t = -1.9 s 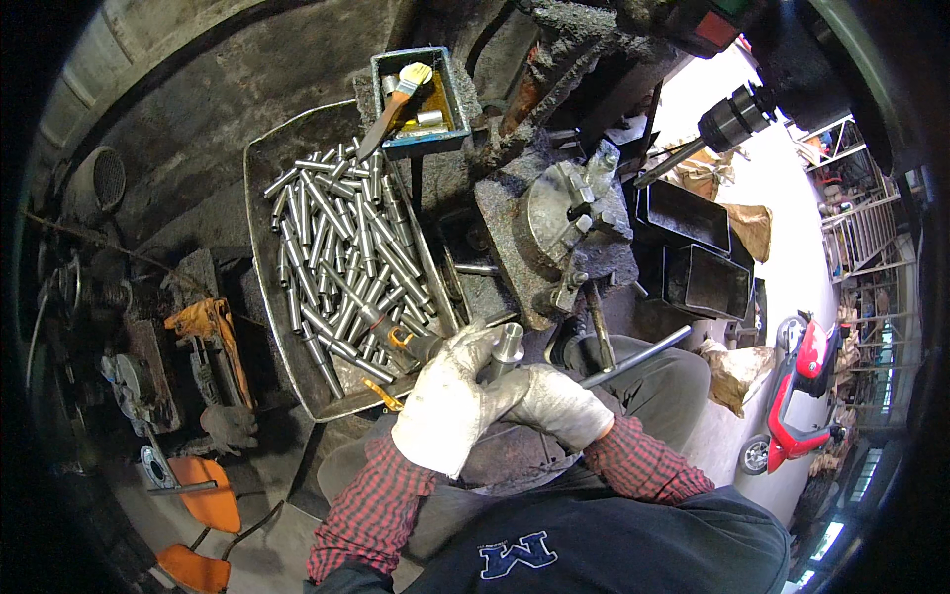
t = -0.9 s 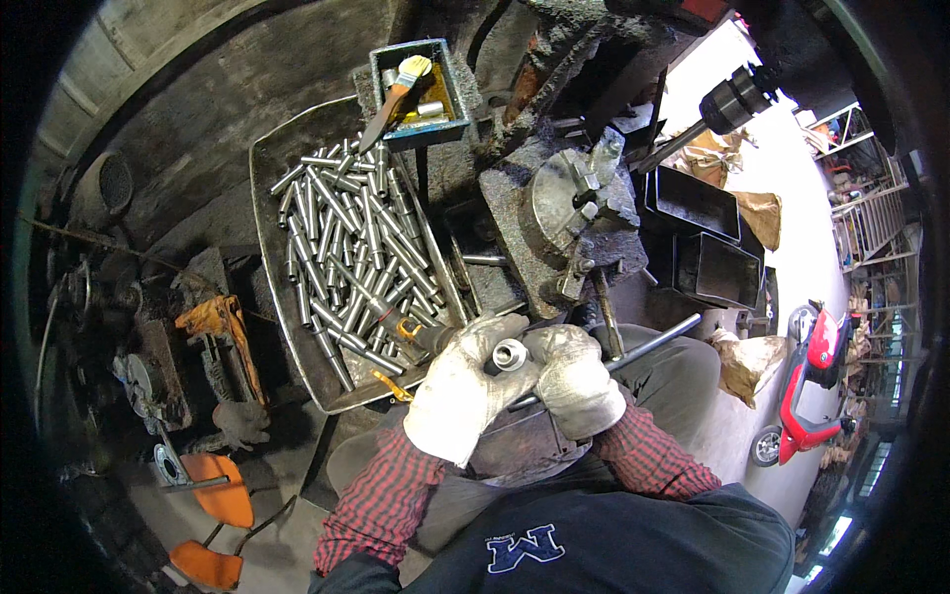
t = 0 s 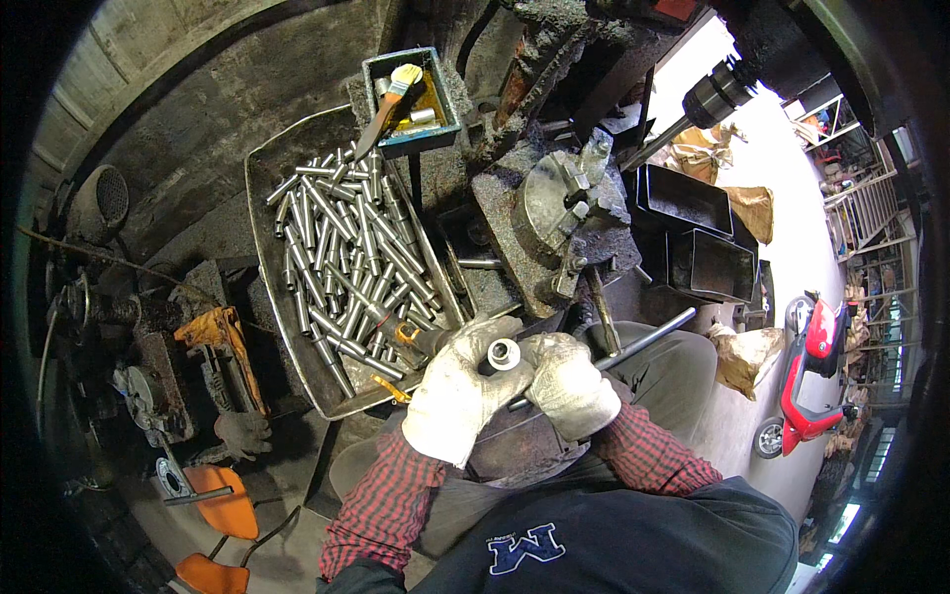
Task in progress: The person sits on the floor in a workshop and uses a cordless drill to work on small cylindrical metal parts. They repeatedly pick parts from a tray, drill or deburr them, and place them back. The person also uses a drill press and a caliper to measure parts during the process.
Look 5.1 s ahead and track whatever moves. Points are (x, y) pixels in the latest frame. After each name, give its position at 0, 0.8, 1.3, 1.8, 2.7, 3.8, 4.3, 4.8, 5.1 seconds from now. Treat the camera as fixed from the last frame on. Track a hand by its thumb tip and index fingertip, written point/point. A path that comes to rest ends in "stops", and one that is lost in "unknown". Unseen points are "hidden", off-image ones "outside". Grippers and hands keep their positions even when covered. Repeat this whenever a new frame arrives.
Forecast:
stepped hollow steel shaft: (503, 355) (497, 357) (505, 364) (518, 377) (520, 379) (497, 350) (495, 349) (539, 414) (231, 551)
left hand: (525, 375)/(511, 324) (521, 375)/(507, 326) (526, 380)/(517, 326) (532, 390)/(540, 336) (530, 393)/(541, 338) (523, 374)/(516, 337) (521, 374)/(517, 341) (568, 426)/(567, 380) (278, 563)/(273, 521)
right hand: (522, 374)/(518, 362) (523, 382)/(524, 371) (532, 370)/(532, 352) (535, 361)/(529, 347) (527, 367)/(522, 354) (523, 406)/(527, 382) (521, 411)/(535, 391) (534, 427)/(525, 398) (567, 437)/(556, 395)

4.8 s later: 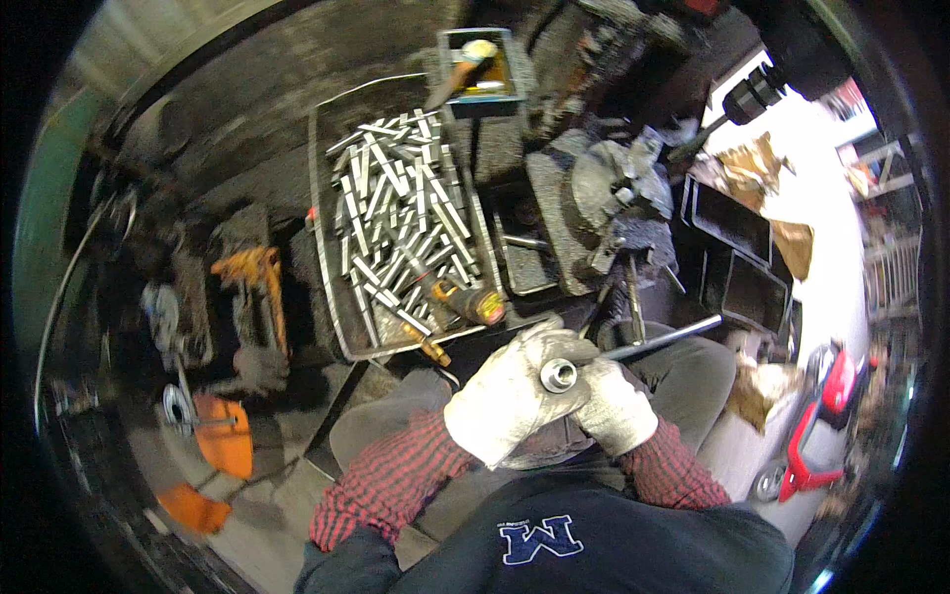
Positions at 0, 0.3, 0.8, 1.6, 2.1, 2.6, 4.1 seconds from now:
stepped hollow steel shaft: (558, 376) (223, 447) (456, 589) (487, 548) hidden hidden hidden
left hand: (584, 393)/(590, 346) (269, 463)/(277, 421) (478, 590)/(477, 592) (502, 543)/(506, 544) (517, 568)/(516, 571) (266, 410)/(263, 396) (158, 303)/(169, 270)
right hand: (550, 396)/(546, 367) (580, 411)/(577, 367) (561, 401)/(545, 369) (495, 493)/(473, 466) (521, 500)/(499, 480) (563, 455)/(558, 417) (640, 256)/(647, 245)

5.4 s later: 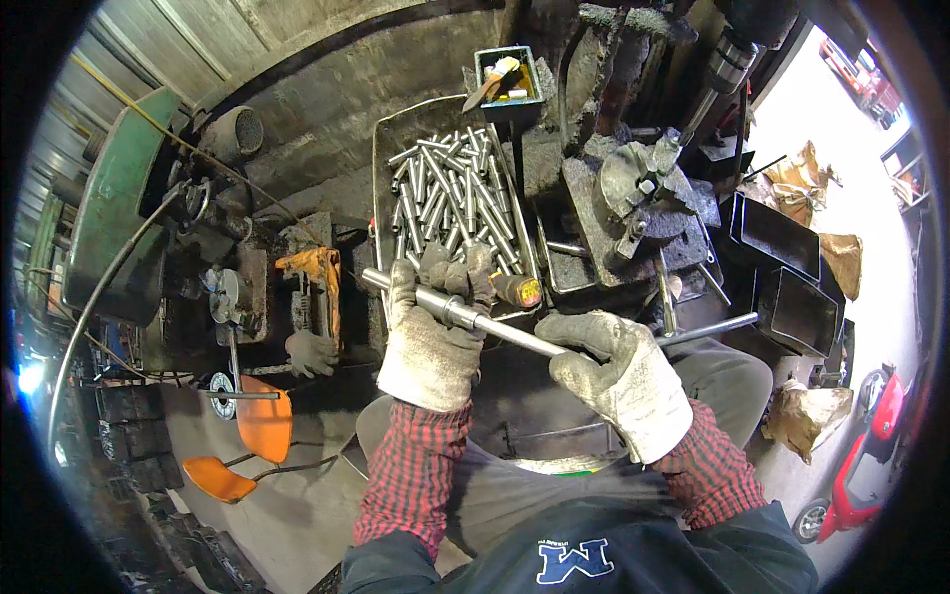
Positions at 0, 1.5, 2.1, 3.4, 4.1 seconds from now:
stepped hollow steel shaft: (423, 297) (383, 282) (442, 266) (502, 362) (625, 156)
thin steel gauge rod: (527, 340) (731, 248) (686, 224) stops
left hand: (397, 263)/(427, 258) (363, 265)/(384, 263) (454, 283)/(459, 254) (496, 363)/(484, 332) (642, 161)/(638, 156)
right hand: (559, 369)/(547, 332) (718, 263)/(710, 265) (703, 236)/(708, 217) (746, 414)/(761, 381) (700, 377)/(708, 347)

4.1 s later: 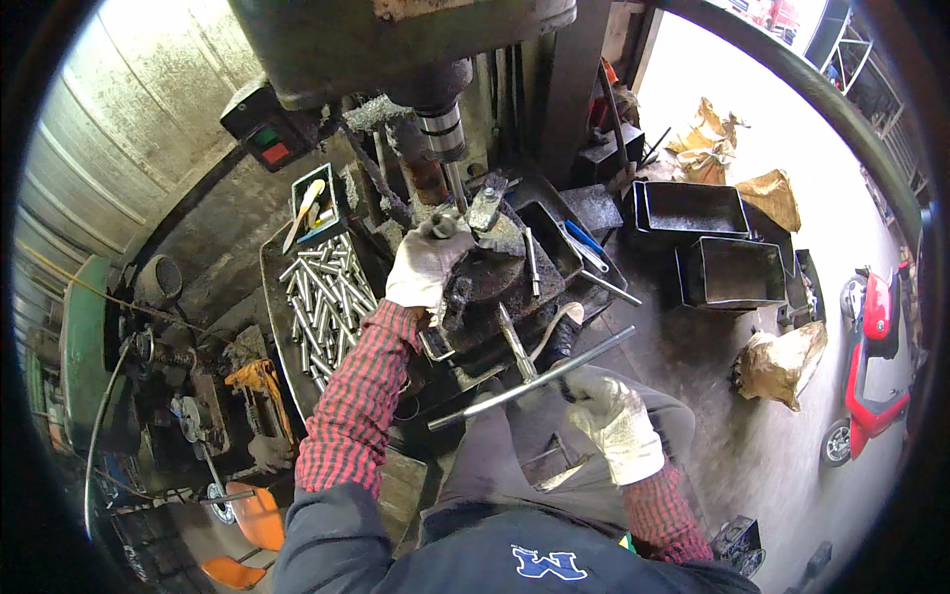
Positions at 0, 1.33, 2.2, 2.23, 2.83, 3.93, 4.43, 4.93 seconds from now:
stepped hollow steel shaft: (442, 227) (464, 226) (466, 225) (466, 225) (469, 234) stops
wooden-handled brush: (303, 214) (303, 214) (303, 214) (303, 214) (303, 214) (316, 275) (437, 222) (299, 203)
left hand: (457, 228)/(456, 222) (481, 235)/(472, 224) (484, 243)/(476, 232) (484, 243)/(476, 233) (304, 239)/(281, 226) (306, 287)/(310, 276) (400, 243)/(408, 238) (289, 222)/(289, 219)
right hand: (571, 412)/(571, 382) (546, 380)/(552, 337) (513, 377)/(513, 370) (503, 382)/(499, 378) (639, 416)/(643, 385) (660, 439)/(659, 414) (682, 453)/(681, 429) (709, 425)/(711, 407)

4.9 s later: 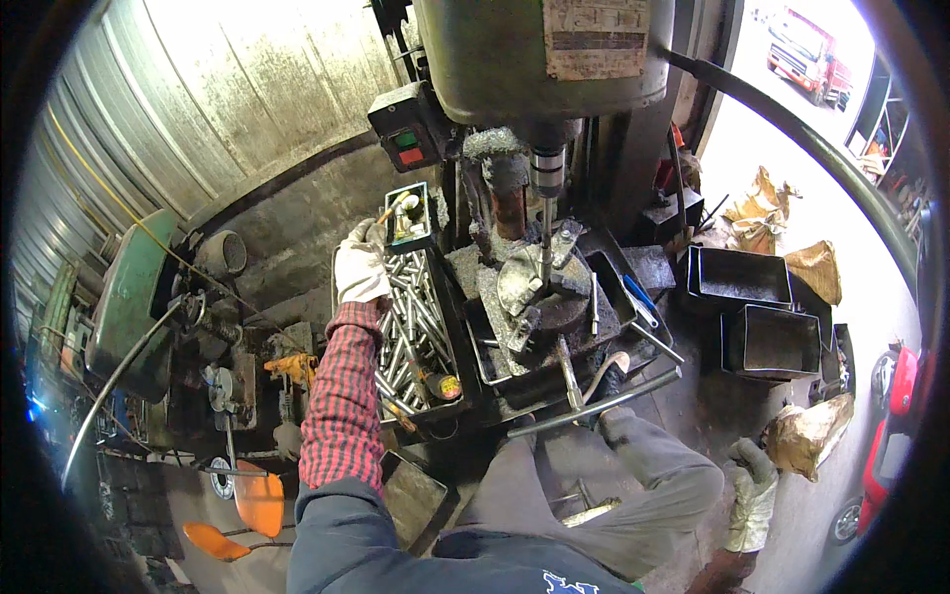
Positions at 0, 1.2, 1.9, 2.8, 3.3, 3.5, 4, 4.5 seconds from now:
long drill press feed lever: (824, 146) (875, 256) (866, 261) (864, 319) (871, 264) (859, 264) (850, 267) (839, 272)
left hand: (377, 228)/(376, 225) (418, 465)/(409, 450) (437, 478)/(429, 462) (435, 467)/(426, 448) (447, 472)/(439, 457) stops

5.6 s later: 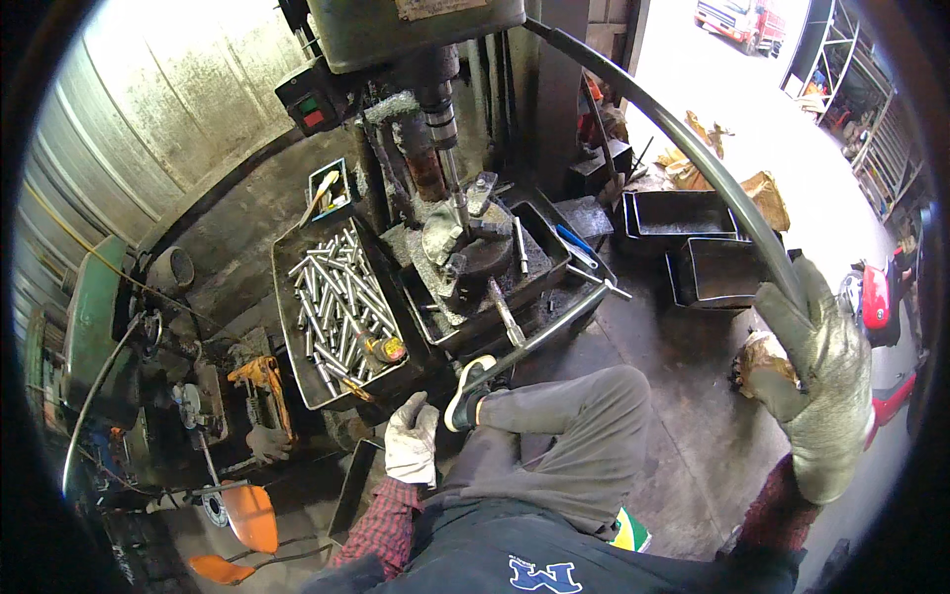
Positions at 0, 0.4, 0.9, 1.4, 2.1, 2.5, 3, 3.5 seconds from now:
steel T-handle chuck wrench: (528, 346) (528, 346) (528, 346) (528, 346) (528, 346) (517, 330) stops
long drill press feed lever: (698, 151) (690, 161) (679, 166) (666, 169) (653, 183) (646, 190) (629, 184) (633, 179)
left hand: (432, 411)/(422, 396) (423, 420)/(411, 407) (425, 417)/(415, 404) (423, 417)/(411, 404) (498, 372)/(499, 344) (616, 290)/(594, 256) (630, 286)/(619, 275) (620, 297)/(618, 286)
right hand: (763, 385)/(772, 292) (751, 375)/(765, 318) (733, 379)/(748, 340) (734, 376)/(738, 339) (695, 375)/(708, 342) (689, 373)/(696, 344) (678, 373)/(682, 348) (677, 369)/(682, 348)

